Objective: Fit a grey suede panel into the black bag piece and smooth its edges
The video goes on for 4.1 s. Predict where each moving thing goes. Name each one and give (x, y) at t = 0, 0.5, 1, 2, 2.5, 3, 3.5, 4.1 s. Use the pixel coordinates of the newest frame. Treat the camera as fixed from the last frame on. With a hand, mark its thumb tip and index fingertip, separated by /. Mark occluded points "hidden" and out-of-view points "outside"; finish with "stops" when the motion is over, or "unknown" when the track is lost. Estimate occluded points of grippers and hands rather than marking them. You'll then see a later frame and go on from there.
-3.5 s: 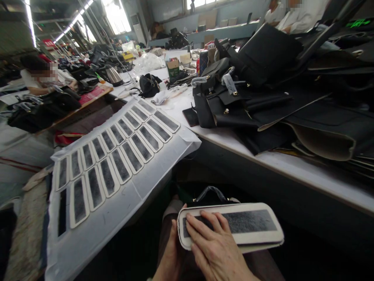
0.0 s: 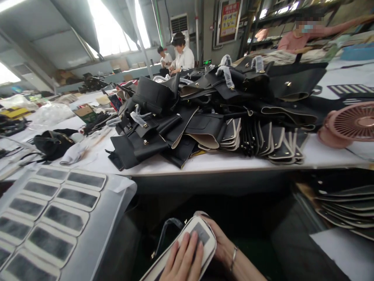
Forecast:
grey suede panel with cream border: (178, 254) (181, 251) (199, 253) (182, 264) (163, 271) (191, 249) (197, 259) (186, 265)
black leather bag with handle: (167, 240) (171, 235) (163, 246) (200, 276) (149, 264) (154, 255) (151, 261) outside
right hand: (195, 215)/(191, 226) (198, 214)/(195, 221) (206, 220)/(199, 224) (197, 227)/(199, 226) (196, 217)/(199, 231) (200, 230)/(198, 224) (201, 231)/(198, 228) (200, 224)/(209, 236)

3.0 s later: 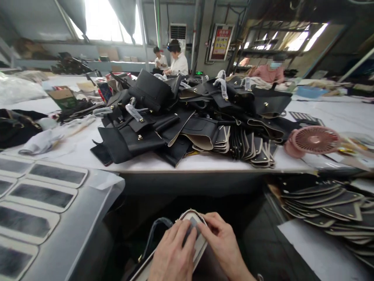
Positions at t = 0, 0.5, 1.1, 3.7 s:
grey suede panel with cream border: (187, 242) (195, 250) (185, 256) (163, 273)
black leather bag with handle: (149, 251) (148, 257) (198, 278) (145, 260)
left hand: (188, 246)/(197, 229) (187, 242)/(202, 232) (180, 239)/(195, 236) (176, 246)/(182, 226)
right hand: (197, 222)/(194, 219) (199, 223)/(195, 221) (199, 216)/(205, 228) (160, 226)/(169, 229)

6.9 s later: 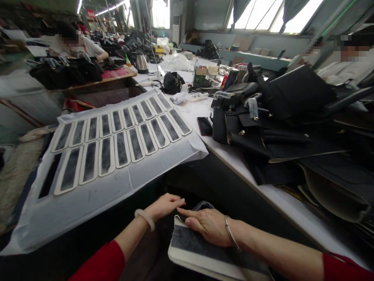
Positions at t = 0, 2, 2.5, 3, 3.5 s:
grey suede panel with cream border: (213, 254) (215, 240) (209, 242) (207, 238) (207, 238)
black leather bag with handle: (196, 215) (211, 223) (212, 227) (210, 224) (209, 221)
left hand: (188, 203)/(185, 212) (249, 269)/(243, 278) (249, 271)/(245, 276) (230, 274)/(233, 274) (201, 260)/(199, 260)

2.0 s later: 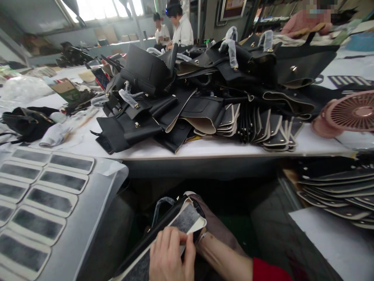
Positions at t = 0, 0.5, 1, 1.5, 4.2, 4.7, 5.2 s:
grey suede panel with cream border: (161, 244) (152, 258) (152, 254) (153, 252) (166, 241) (174, 230) (174, 235)
black leather bag with handle: (151, 234) (150, 239) (148, 238) (148, 235) (151, 233) (155, 225) (158, 226)
yellow notched scraper tool: hidden hidden hidden hidden (220, 187) (218, 195) (216, 201)
left hand: (186, 235)/(186, 247) (186, 237)/(185, 245) (175, 261)/(178, 256) outside (171, 186)/(185, 185) (212, 197)/(206, 227) (195, 237)/(211, 215)

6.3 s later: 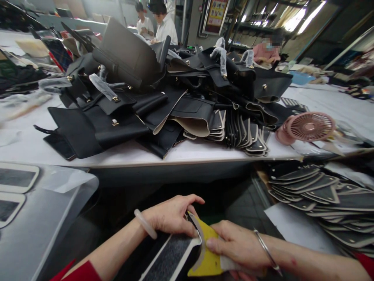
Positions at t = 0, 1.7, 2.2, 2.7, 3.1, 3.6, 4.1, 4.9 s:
grey suede panel with cream border: (171, 258) (166, 262) (173, 253) (171, 260) (170, 259) (173, 253) (175, 254) (180, 252)
black leather bag with handle: (146, 256) (190, 273) (195, 252) (196, 259) (186, 219) (139, 234) (137, 236) (138, 241)
yellow notched scraper tool: (210, 251) (205, 224) (190, 212) (178, 202) (206, 223) (190, 206) (193, 210) (197, 220)
left hand: (195, 242)/(205, 206) (178, 221)/(187, 216) (178, 219)/(189, 212) (180, 221)/(187, 215) (177, 223)/(179, 207) (175, 223)/(172, 194) (178, 223)/(182, 210) (181, 226)/(191, 210)
right hand: (205, 244)/(212, 259) (198, 226)/(187, 214) unknown

